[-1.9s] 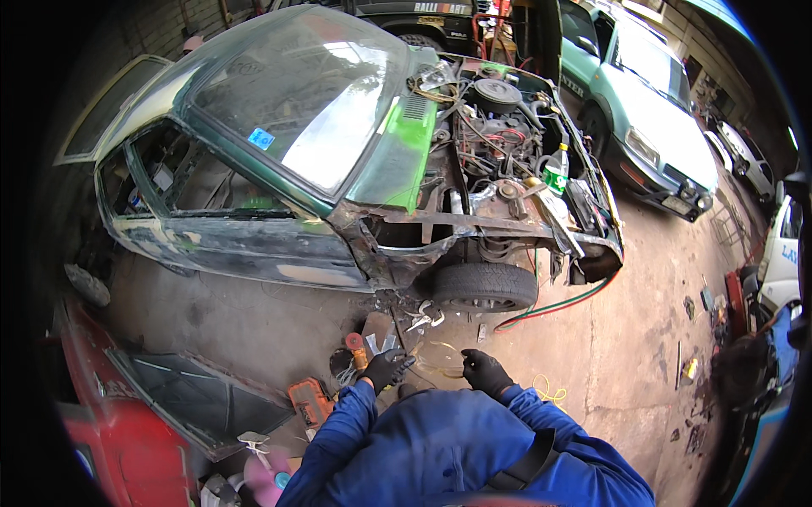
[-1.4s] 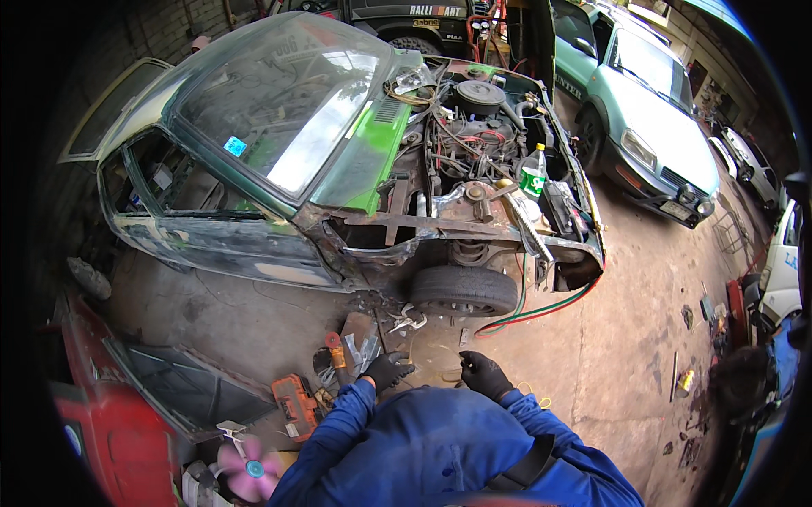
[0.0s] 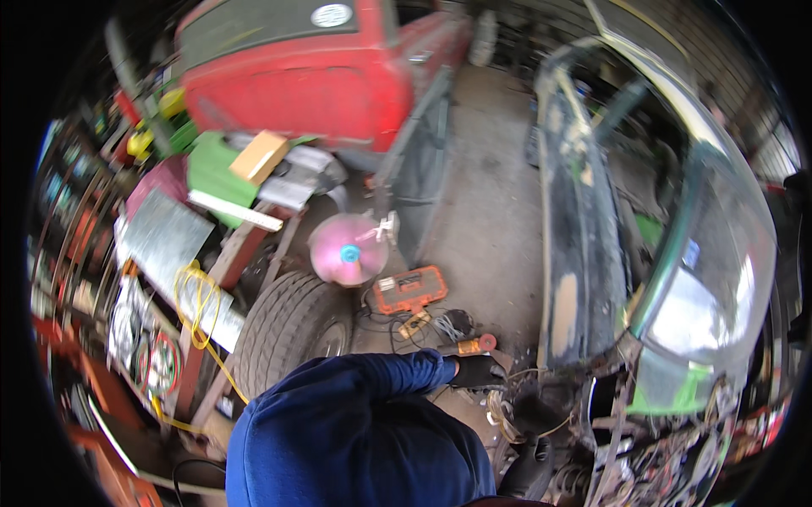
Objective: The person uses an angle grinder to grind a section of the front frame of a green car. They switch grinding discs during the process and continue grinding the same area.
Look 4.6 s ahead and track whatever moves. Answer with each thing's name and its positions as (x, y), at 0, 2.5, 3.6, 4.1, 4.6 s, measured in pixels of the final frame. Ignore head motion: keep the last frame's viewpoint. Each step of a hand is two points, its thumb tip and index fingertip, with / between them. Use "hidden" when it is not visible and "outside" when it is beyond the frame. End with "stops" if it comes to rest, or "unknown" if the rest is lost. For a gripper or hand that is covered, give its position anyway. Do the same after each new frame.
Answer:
amber-framed safety glasses: (502, 416) (425, 393) (488, 415) (506, 454) (510, 469)
left hand: (499, 389)/(497, 388) (391, 379)/(388, 378) (493, 388)/(492, 385) (520, 431)/(517, 427) (527, 445)/(525, 442)
right hand: (534, 435)/(528, 436) (642, 434)/(691, 427) (487, 459)/(507, 460) (498, 486)/(511, 483) (507, 499)/(504, 492)

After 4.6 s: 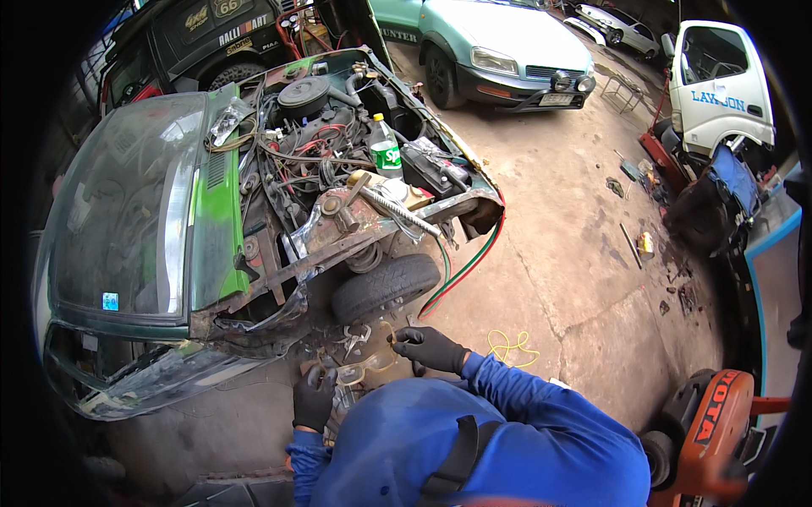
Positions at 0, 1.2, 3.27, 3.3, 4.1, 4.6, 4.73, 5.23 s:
amber-framed safety glasses: (364, 368) (403, 360) (335, 358) (335, 357) (330, 350) (325, 346) (323, 349) (310, 347)
left hand: (331, 372)/(331, 371) (378, 340)/(377, 337) (297, 353)/(300, 352) (296, 353)/(299, 352) (295, 352)/(297, 356) (284, 346)/(287, 345) (277, 350)/(280, 350) (259, 359)/(263, 347)
right hand: (394, 349)/(393, 347) (457, 382)/(463, 370) (498, 92)/(523, 64) (513, 61)/(537, 39) (418, 322)/(418, 321) (374, 325)/(379, 291) (358, 334)/(359, 288) (347, 326)/(337, 309)

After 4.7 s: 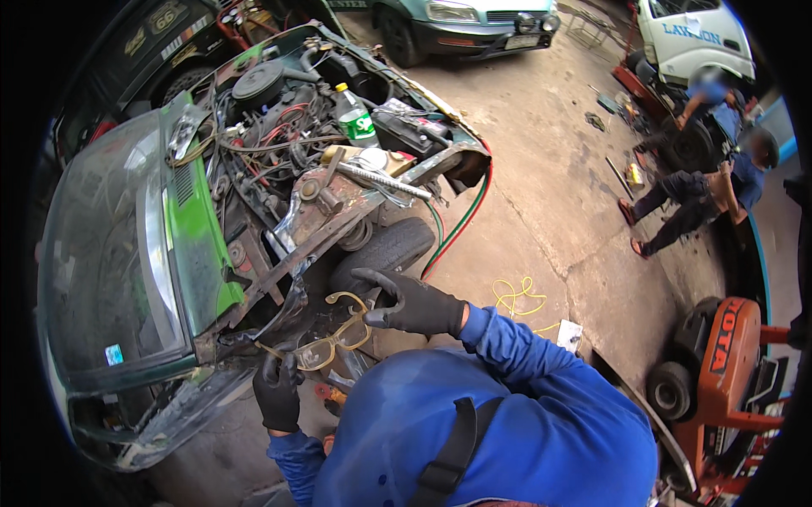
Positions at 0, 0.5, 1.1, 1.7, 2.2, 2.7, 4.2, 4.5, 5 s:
amber-framed safety glasses: (334, 342) (321, 349) (303, 401) (314, 461) hidden hidden hidden hidden hidden
left hand: (287, 356)/(291, 354) (272, 373)/(272, 359) (286, 472)/(258, 433) (281, 502)/(249, 463) (238, 487)/(213, 445) (277, 358)/(276, 346) (180, 287)/(171, 273) (196, 254)/(186, 232) (458, 220)/(450, 194)
right hand: (366, 322)/(356, 272) (354, 320)/(339, 303) (429, 396)/(375, 333) (483, 499)/(425, 452) (656, 331)/(701, 275) (460, 175)/(438, 155) (378, 252)/(370, 232) (448, 256)/(444, 249) (514, 188)/(510, 188)

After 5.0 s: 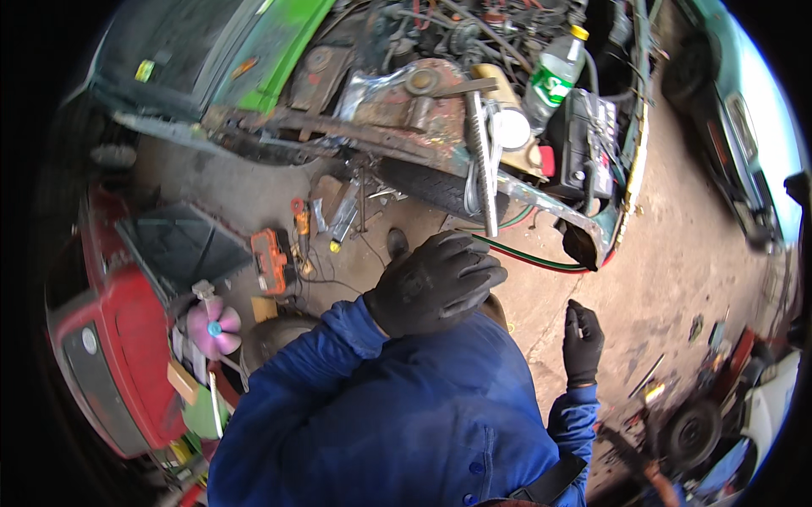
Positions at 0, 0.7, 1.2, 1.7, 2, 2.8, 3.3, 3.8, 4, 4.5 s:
orange angle grinder: (302, 223) (302, 223) (302, 223) (302, 223) (302, 223) (287, 266) (298, 314) (304, 309) (274, 280) (262, 210)
red grinding disc: (298, 207) (298, 207) (298, 207) (298, 207) (298, 207) (277, 244) (290, 275) (330, 246) (304, 217) (312, 185)
dark grinder lock nut: hidden hidden hidden hidden (313, 201) (282, 244) (295, 273) (338, 238) (313, 216) hidden
left hand: (478, 291)/(504, 268) (370, 351)/(372, 353) (357, 327)/(357, 323) (327, 263)/(320, 261) (324, 244)/(308, 238) (310, 282)/(305, 279) (327, 340)/(317, 308) (335, 326)/(336, 258) (274, 262)/(332, 212) (315, 227)/(316, 151)
right hand: (571, 313)/(570, 307) (409, 286)/(405, 269) (415, 270)/(407, 250) (439, 285)/(448, 271) (415, 300)/(424, 290) (383, 306)/(390, 292) (328, 318)/(334, 244) (323, 304)/(348, 210) (301, 271)/(317, 172) (293, 213)/(309, 131)

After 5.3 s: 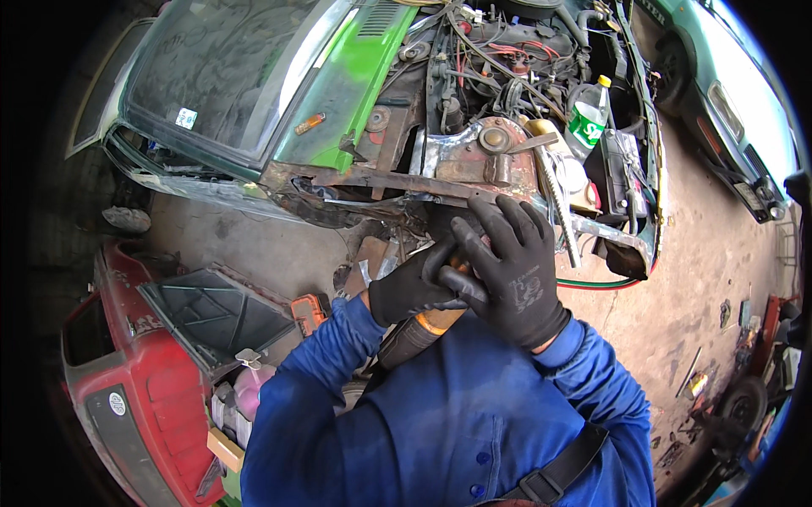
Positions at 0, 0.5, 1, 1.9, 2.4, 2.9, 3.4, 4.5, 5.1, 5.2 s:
orange angle grinder: (434, 317) (484, 327) (491, 342) (417, 225) (410, 211) (402, 201) (389, 194) (369, 195) stops
red grinding disc: (480, 262) (545, 282) (551, 303) (478, 205) (480, 204) (470, 196) (460, 182) (388, 113) stops
dark grinder lock nut: hidden hidden hidden (480, 206) (474, 189) (461, 179) hidden hidden hidden hidden
left hand: (471, 306)/(480, 236) (516, 317)/(518, 241) (514, 336)/(530, 267) (451, 258)/(470, 207) (446, 249)/(469, 207) (440, 236)/(460, 194) (429, 221)/(446, 183) (397, 241)/(412, 200) (390, 250)/(411, 213) (390, 251)/(411, 213)
right hand: (451, 276)/(460, 221) (507, 314)/(523, 236) (540, 324)/(518, 289) (495, 254)/(518, 182) (487, 241)/(515, 200) (477, 223)/(497, 184) (477, 181)/(478, 182) (439, 41)/(441, 37) (439, 51)/(445, 46) (439, 50)/(445, 46)

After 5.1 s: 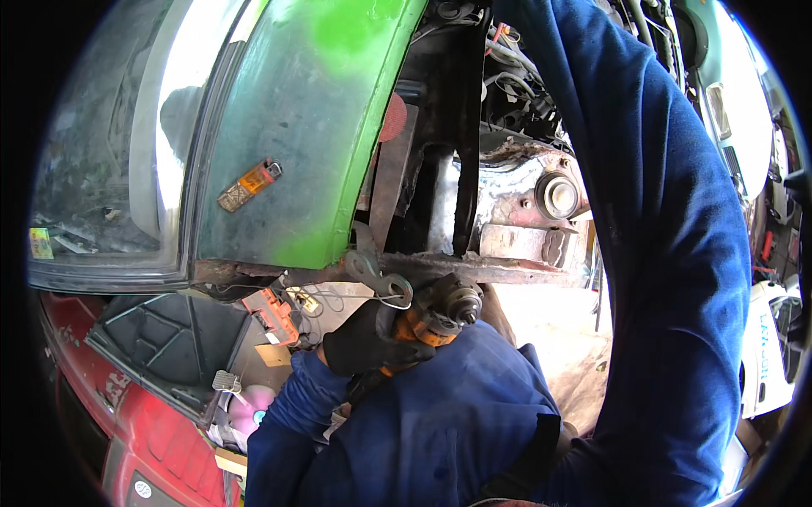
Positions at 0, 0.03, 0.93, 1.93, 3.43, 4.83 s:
orange angle grinder: (419, 332) (419, 332) (418, 328) (489, 401) (526, 418) (519, 420)
gray-brown flap disc: hidden hidden hidden (562, 360) (571, 383) (571, 392)
dark grinder lock nut: hidden hidden hidden hidden (602, 391) (575, 399)
left hand: (430, 359)/(430, 276) (429, 358)/(429, 275) (430, 358)/(432, 266) (519, 401)/(520, 328) (550, 419)/(559, 363) (544, 418)/(559, 368)
right hand: outside outside outside (578, 376)/(588, 327) (601, 397)/(613, 368) (574, 404)/(584, 397)

